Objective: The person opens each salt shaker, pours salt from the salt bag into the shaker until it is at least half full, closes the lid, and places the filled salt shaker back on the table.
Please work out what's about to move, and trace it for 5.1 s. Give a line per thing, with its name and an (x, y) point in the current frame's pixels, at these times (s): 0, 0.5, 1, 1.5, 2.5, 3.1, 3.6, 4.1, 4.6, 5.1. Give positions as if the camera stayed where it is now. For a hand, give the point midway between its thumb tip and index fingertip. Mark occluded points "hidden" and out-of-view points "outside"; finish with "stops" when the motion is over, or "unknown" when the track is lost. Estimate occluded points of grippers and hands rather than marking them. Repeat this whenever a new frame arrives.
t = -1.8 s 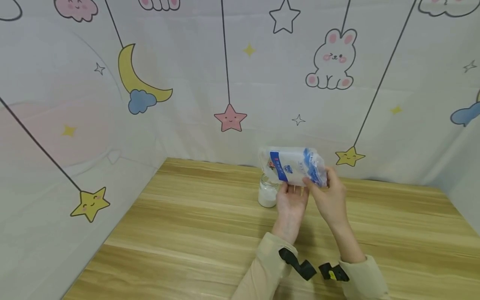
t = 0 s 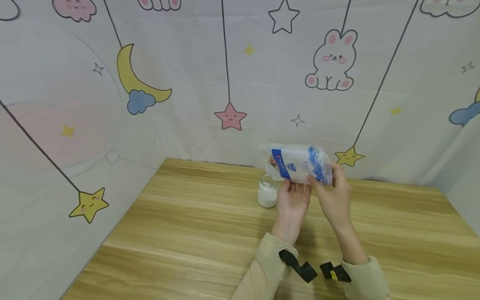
white and blue salt bag: (295, 163) (295, 165) (294, 164) (295, 164) (296, 165) (297, 165) (300, 166) (302, 168) (305, 170) (308, 172)
right hand: (309, 171) (307, 172) (307, 172) (307, 171) (311, 169) (315, 168) (322, 165) (326, 166) (327, 169) (327, 172)

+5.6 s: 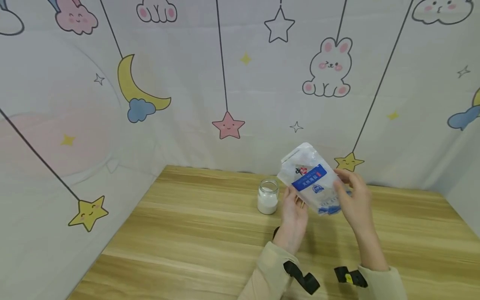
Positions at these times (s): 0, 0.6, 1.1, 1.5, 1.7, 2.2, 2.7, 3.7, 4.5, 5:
white and blue salt bag: (312, 180) (317, 184) (322, 187) (325, 190) (325, 190) (327, 192) (329, 195) (337, 199) (340, 199) (341, 201)
left hand: (288, 182) (292, 183) (295, 183) (299, 185) (300, 185) (301, 186) (303, 188) (313, 190) stops
right hand: (329, 175) (333, 178) (336, 179) (340, 185) (340, 186) (342, 189) (344, 189) (352, 193) (354, 196) (354, 197)

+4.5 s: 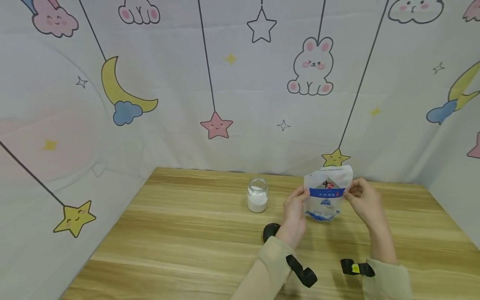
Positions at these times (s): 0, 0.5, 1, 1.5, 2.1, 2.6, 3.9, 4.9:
left hand: (303, 186) (304, 186) (306, 186) (306, 185) (303, 186) (295, 189) (272, 181) (248, 171)
right hand: (339, 190) (340, 192) (341, 192) (341, 191) (345, 186) (354, 185) (328, 194) (300, 211)

